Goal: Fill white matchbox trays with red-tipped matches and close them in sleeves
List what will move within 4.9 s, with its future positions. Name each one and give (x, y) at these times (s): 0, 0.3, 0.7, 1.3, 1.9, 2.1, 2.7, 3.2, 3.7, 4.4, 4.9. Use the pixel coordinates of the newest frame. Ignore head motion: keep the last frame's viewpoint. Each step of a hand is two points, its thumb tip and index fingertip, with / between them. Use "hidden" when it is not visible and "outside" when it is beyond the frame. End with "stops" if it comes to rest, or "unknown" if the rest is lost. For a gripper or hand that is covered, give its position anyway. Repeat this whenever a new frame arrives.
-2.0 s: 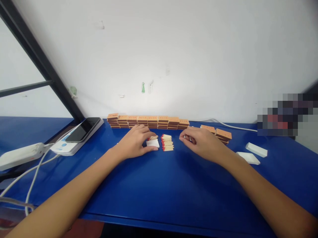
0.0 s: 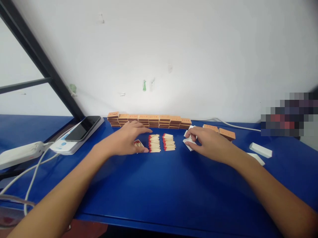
white matchbox tray: (140, 145) (138, 146) (145, 147) (170, 160) (172, 151) (170, 150) (172, 148) (181, 161) (185, 147) (197, 135) (197, 134)
white matchbox tray: (123, 145) (123, 145) (123, 145) (123, 145) (123, 145) (123, 145) (126, 145) (131, 147) (155, 162) (157, 155) (158, 152)
bunch of red-tipped matches: (139, 145) (138, 146) (145, 147) (170, 158) hidden hidden hidden (172, 154) stops
bunch of red-tipped matches: (123, 144) (123, 144) (123, 144) (123, 144) (123, 144) (123, 144) (126, 144) (131, 146) (155, 161) (157, 153) hidden
left hand: (147, 150)/(152, 133) (133, 152)/(145, 140) (145, 155)/(153, 138) (167, 159)/(172, 135) (141, 131)/(140, 128) (139, 131)/(138, 128) (127, 154)/(130, 140) (132, 153)/(133, 148) (154, 169)/(152, 167) (157, 158)/(159, 157) (160, 152)/(159, 156)
right hand: (188, 142)/(188, 141) (183, 142)/(183, 145) (177, 148)/(175, 146) (172, 163)/(169, 162) (174, 149)/(170, 144) (174, 147)/(169, 142) (174, 152)/(169, 144) (183, 167)/(179, 160) (186, 152)/(183, 147) (194, 140)/(193, 133) (194, 139)/(193, 133)

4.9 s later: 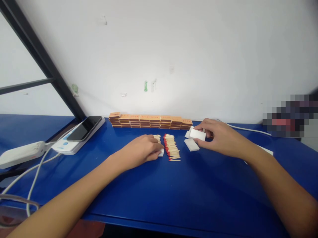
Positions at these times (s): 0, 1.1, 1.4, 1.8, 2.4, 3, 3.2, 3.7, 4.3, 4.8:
white matchbox tray: (198, 135) (199, 134) (200, 134) (196, 137) (196, 136) (174, 137) (170, 137) (174, 137) (196, 131) (192, 135)
white matchbox tray: (160, 153) (156, 152) (157, 148) (157, 184) (152, 163) (166, 137) (163, 133) (166, 134) (192, 133) (188, 135)
left hand: (162, 153)/(160, 156) (157, 157)/(164, 147) (156, 154)/(165, 142) (157, 194)/(172, 178) (152, 171)/(164, 159) (174, 145)/(167, 128) (172, 142)/(164, 126) (173, 140)/(167, 127) (147, 123)/(148, 121) (149, 132)/(144, 138)
right hand: (195, 140)/(194, 134) (197, 139)/(196, 132) (197, 138)/(196, 132) (194, 142)/(194, 136) (193, 142)/(193, 135) (174, 141)/(172, 142) (174, 144)/(166, 141) (169, 146)/(164, 138) (193, 133)/(194, 128) (185, 138)/(191, 135)

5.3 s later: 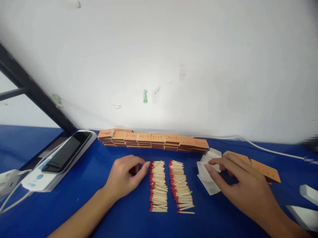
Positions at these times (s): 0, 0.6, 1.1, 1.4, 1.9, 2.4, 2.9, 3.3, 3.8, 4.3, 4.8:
white matchbox tray: (210, 169) (214, 164) (211, 162) (214, 161) (182, 220) (183, 215) (184, 218) (183, 213) (186, 217) (185, 216) (184, 211)
red-tipped match: hidden hidden hidden hidden hidden (186, 198) (187, 199) (187, 201) (187, 230) stops
red-tipped match: hidden hidden hidden hidden hidden hidden hidden hidden hidden (186, 192) (182, 205)
left hand: (150, 162)/(147, 167) (154, 144)/(145, 147) (150, 144)/(137, 148) (160, 156)/(147, 158) outside/(177, 202) (176, 231)/(167, 208) (178, 233)/(166, 212) (178, 230)/(167, 208) (180, 232)/(171, 209) (179, 233)/(168, 210) (180, 228)/(166, 206)
right hand: (209, 163)/(211, 163) (199, 161)/(214, 163) (202, 166)/(219, 167) (210, 165)/(213, 167) outside (196, 200)/(200, 201) (195, 199)/(202, 204) (193, 199)/(200, 203) (195, 192)/(196, 196) (194, 194)/(198, 200) (192, 206)/(196, 212)

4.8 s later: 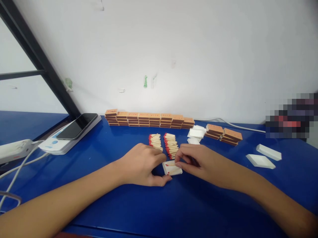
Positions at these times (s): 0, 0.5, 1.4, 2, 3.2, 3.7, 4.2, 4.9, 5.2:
red-tipped match: (171, 165) (172, 172) hidden hidden hidden hidden hidden hidden hidden
right hand: (178, 163)/(181, 167) (182, 157)/(182, 159) (178, 162)/(179, 165) (180, 158)/(185, 161) (181, 155)/(187, 159) (181, 159)/(185, 159) (183, 156)/(186, 159) stops

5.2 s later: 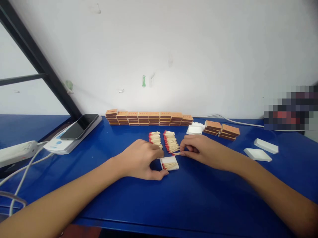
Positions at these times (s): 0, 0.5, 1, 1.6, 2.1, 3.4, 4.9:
right hand: (180, 151)/(184, 155) (182, 153)/(186, 157) (177, 153)/(179, 158) (182, 151)/(185, 155) (177, 150)/(178, 154) (178, 151)/(182, 155) (177, 150)/(176, 153)

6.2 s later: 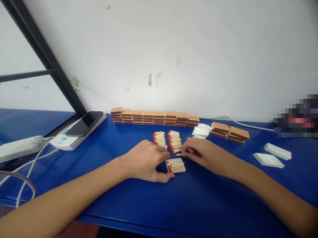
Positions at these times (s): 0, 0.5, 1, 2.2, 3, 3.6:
right hand: (184, 152)/(187, 156) (184, 152)/(187, 156) (185, 152)/(190, 157) (185, 155)/(185, 158) (181, 160)/(183, 165) (182, 152)/(185, 156)

